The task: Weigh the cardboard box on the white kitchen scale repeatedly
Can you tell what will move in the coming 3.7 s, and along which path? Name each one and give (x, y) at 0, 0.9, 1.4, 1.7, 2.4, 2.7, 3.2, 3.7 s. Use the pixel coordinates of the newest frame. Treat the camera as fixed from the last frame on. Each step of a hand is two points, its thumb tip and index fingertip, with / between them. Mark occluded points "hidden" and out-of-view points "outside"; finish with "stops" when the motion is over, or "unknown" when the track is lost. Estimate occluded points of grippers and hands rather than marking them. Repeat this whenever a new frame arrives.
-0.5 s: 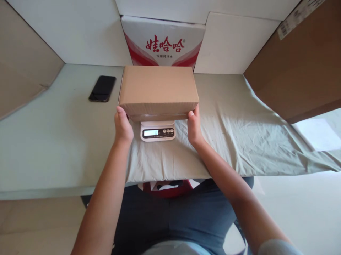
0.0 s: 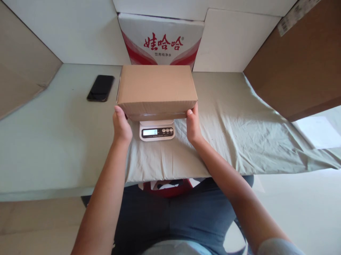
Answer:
right hand: (186, 109)/(183, 88) (200, 105)/(197, 91) (200, 102)/(194, 92) (200, 101)/(193, 91) (198, 100)/(188, 89) (196, 102)/(187, 90) (194, 103)/(184, 91) (194, 104)/(182, 91)

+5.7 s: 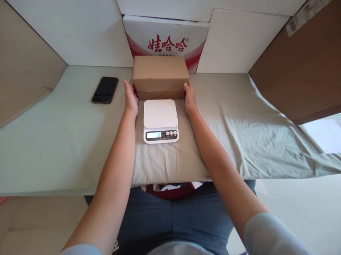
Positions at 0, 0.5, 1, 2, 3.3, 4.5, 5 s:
brown cardboard box: (160, 77) (161, 74) (154, 81) (161, 94) stops
left hand: (122, 73)/(144, 81) (117, 71)/(142, 77) (94, 99)/(131, 94) (115, 112)/(137, 102) (95, 118)/(123, 95) (102, 109)/(126, 92) (103, 112)/(129, 94)

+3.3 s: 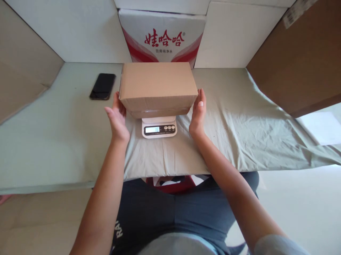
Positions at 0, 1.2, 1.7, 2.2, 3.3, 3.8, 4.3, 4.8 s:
brown cardboard box: (158, 89) (158, 89) (158, 89) (158, 89) (158, 89) (156, 86) (156, 57) (158, 70)
left hand: (93, 112)/(120, 91) (99, 103)/(124, 87) (101, 106)/(126, 89) (108, 109)/(132, 97) (112, 108)/(131, 100) (103, 108)/(132, 91) (101, 58)/(133, 64) (121, 70)/(139, 72)
right hand: (200, 102)/(198, 88) (196, 101)/(189, 88) (197, 101)/(188, 88) (198, 100)/(187, 88) (195, 103)/(184, 87) (194, 100)/(182, 82) (193, 66)/(179, 56) (189, 73)/(174, 72)

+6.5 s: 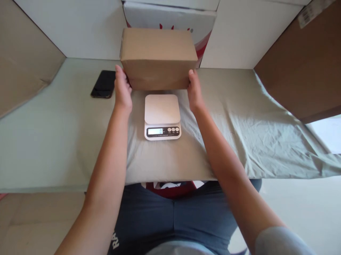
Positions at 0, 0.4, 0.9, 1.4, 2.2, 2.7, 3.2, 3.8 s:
brown cardboard box: (159, 59) (164, 81) (163, 88) stops
left hand: (116, 67)/(134, 68) (114, 106)/(135, 92) (116, 112)/(136, 101) (118, 111)/(137, 105) (120, 110)/(138, 105) (103, 115)/(116, 94) (90, 105)/(115, 90) (103, 101)/(127, 90)
right hand: (190, 70)/(180, 64) (196, 109)/(190, 88) (198, 116)/(192, 93) (196, 113)/(191, 92) (196, 112)/(190, 93) (206, 108)/(200, 90) (208, 104)/(201, 92) (207, 101)/(197, 92)

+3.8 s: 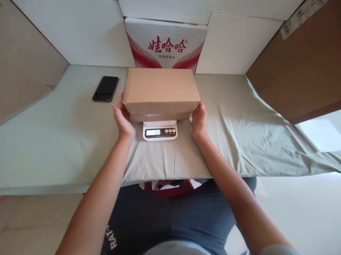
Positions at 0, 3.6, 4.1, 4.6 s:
brown cardboard box: (161, 94) (161, 94) (160, 75) (159, 65)
left hand: (104, 104)/(126, 94) (123, 79)/(139, 81) (131, 77)/(142, 83) (117, 79)/(135, 79)
right hand: (201, 104)/(192, 95) (188, 80)/(182, 78) (183, 82)/(175, 82) (191, 74)/(181, 69)

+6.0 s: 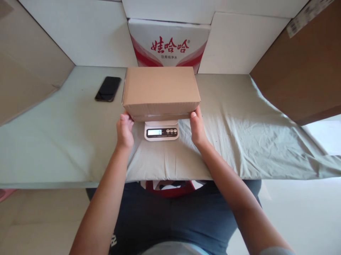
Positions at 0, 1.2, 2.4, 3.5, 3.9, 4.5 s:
left hand: (119, 113)/(138, 110) (120, 111)/(138, 107) (116, 108)/(132, 100) (115, 109)/(133, 102) stops
right hand: (193, 113)/(184, 95) (194, 112)/(184, 95) (200, 107)/(193, 95) (203, 105)/(188, 95) (201, 104)/(185, 97) (199, 107)/(186, 95)

